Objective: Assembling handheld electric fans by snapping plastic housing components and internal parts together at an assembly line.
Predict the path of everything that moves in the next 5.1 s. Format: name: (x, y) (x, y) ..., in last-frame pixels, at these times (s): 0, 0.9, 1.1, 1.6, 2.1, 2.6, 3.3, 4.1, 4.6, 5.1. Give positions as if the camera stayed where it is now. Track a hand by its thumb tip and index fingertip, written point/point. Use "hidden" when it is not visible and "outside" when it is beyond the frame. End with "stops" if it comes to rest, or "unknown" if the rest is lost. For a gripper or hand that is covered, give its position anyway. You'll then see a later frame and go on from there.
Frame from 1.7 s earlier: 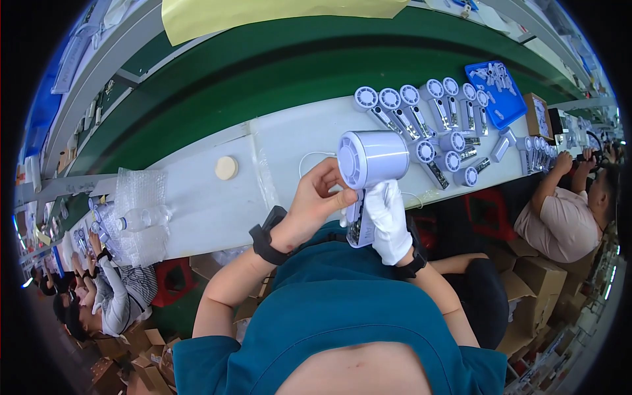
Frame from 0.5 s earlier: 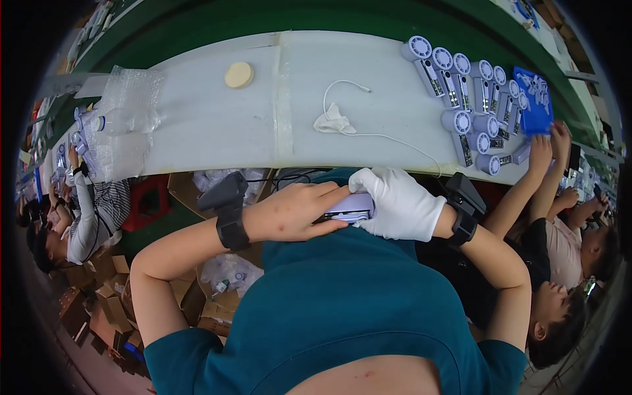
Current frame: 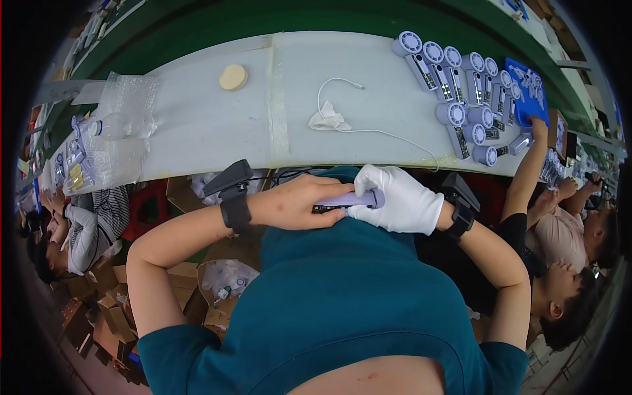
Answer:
lavender handheld fan: (355, 201) (358, 192) (359, 186) (416, 76) (401, 95) (394, 115) (371, 203) (364, 209) (364, 196) (377, 184)
left hand: (338, 216)/(355, 191) (338, 211)/(357, 185) (341, 206)/(358, 180) (304, 91)/(314, 88) (317, 115)/(322, 111) (374, 103)/(371, 75) (348, 225)/(356, 197) (345, 226)/(359, 207) (349, 218)/(358, 203) (351, 201)/(359, 188)
right hand: (357, 215)/(365, 195) (359, 209)/(366, 184) (361, 204)/(366, 180) (401, 89)/(422, 65) (403, 102)/(414, 88) (397, 126)/(407, 105) (375, 220)/(372, 191) (363, 227)/(372, 201) (364, 219)/(375, 195) (371, 182)/(371, 165)

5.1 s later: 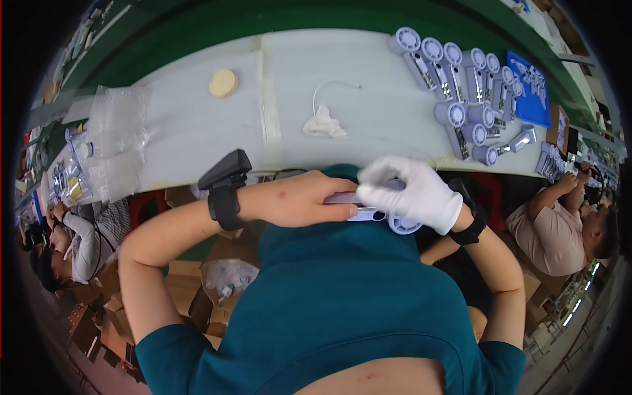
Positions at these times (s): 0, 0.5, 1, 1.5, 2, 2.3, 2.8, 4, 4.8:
lavender handheld fan: (371, 205) (271, 96) (270, 95) (270, 95) (295, 106) (321, 110) (326, 114) (285, 173) (267, 213)
left hand: (347, 217)/(355, 201) (274, 111)/(262, 103) (397, 115)/(389, 111) (325, 109)/(309, 95) (298, 141)/(297, 121) (299, 157)/(298, 105) (300, 167)/(303, 110) (274, 190)/(289, 152) (272, 238)/(274, 199)
right hand: (366, 200)/(367, 179) (426, 105)/(413, 92) (411, 45)/(407, 54) (398, 55)/(381, 60) (295, 123)/(297, 122) (296, 118)/(293, 107) (296, 128)/(300, 117) (297, 196)/(307, 159) (294, 234)/(286, 196)

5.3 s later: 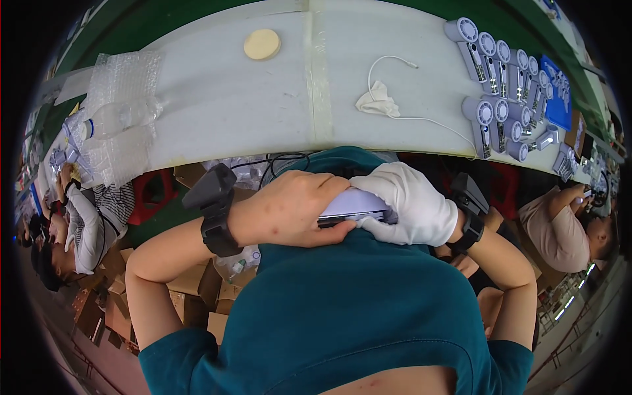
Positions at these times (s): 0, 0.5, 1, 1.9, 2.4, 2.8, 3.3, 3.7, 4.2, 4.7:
lavender handheld fan: (359, 207) (363, 187) (367, 181) (367, 161) (454, 49) (384, 59) (364, 144) (355, 173) (351, 187) (350, 190)
left hand: (342, 227)/(350, 191) (348, 208)/(349, 173) (349, 203)/(353, 174) (339, 178)/(344, 161) (206, 107)/(221, 95) (230, 117)/(238, 107) (340, 169)/(337, 148) (330, 185)/(349, 159) (322, 198)/(348, 168) (327, 201)/(349, 174)
right hand: (370, 223)/(355, 185) (378, 208)/(367, 180) (373, 202)/(370, 181) (376, 188)/(371, 161) (427, 84)/(458, 44) (380, 80)/(399, 57) (359, 182)/(365, 144) (352, 191)/(365, 173) (345, 199)/(361, 183) (350, 205)/(366, 185)

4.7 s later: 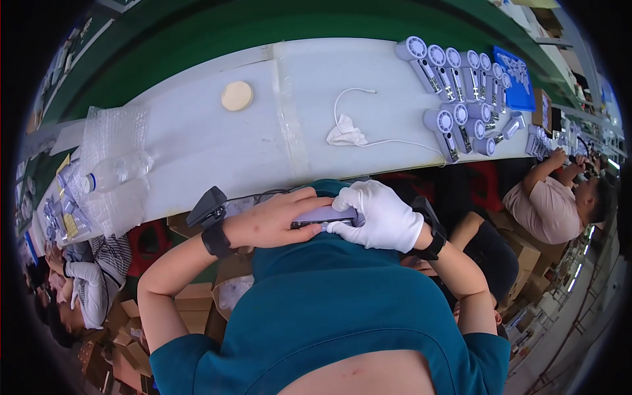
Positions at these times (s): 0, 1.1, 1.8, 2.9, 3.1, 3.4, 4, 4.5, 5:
lavender handheld fan: (332, 216) (342, 215) (358, 332) (343, 191) (338, 190) (337, 202) (340, 209) (341, 201) (349, 203)
left hand: (314, 230)/(330, 203) (316, 227)/(325, 198) (276, 373)/(285, 365) (283, 129)/(286, 158) (301, 157)/(306, 167) (316, 202)/(314, 181) (317, 211)/(323, 201) (317, 181)/(323, 200) (325, 206)/(330, 204)
right hand: (335, 230)/(346, 211) (369, 176)/(361, 183) (390, 362)/(404, 358) (372, 156)/(372, 155) (350, 157)/(340, 164) (337, 175)/(334, 182) (329, 212)/(338, 206) (334, 193)/(338, 194) (342, 212)/(338, 200)

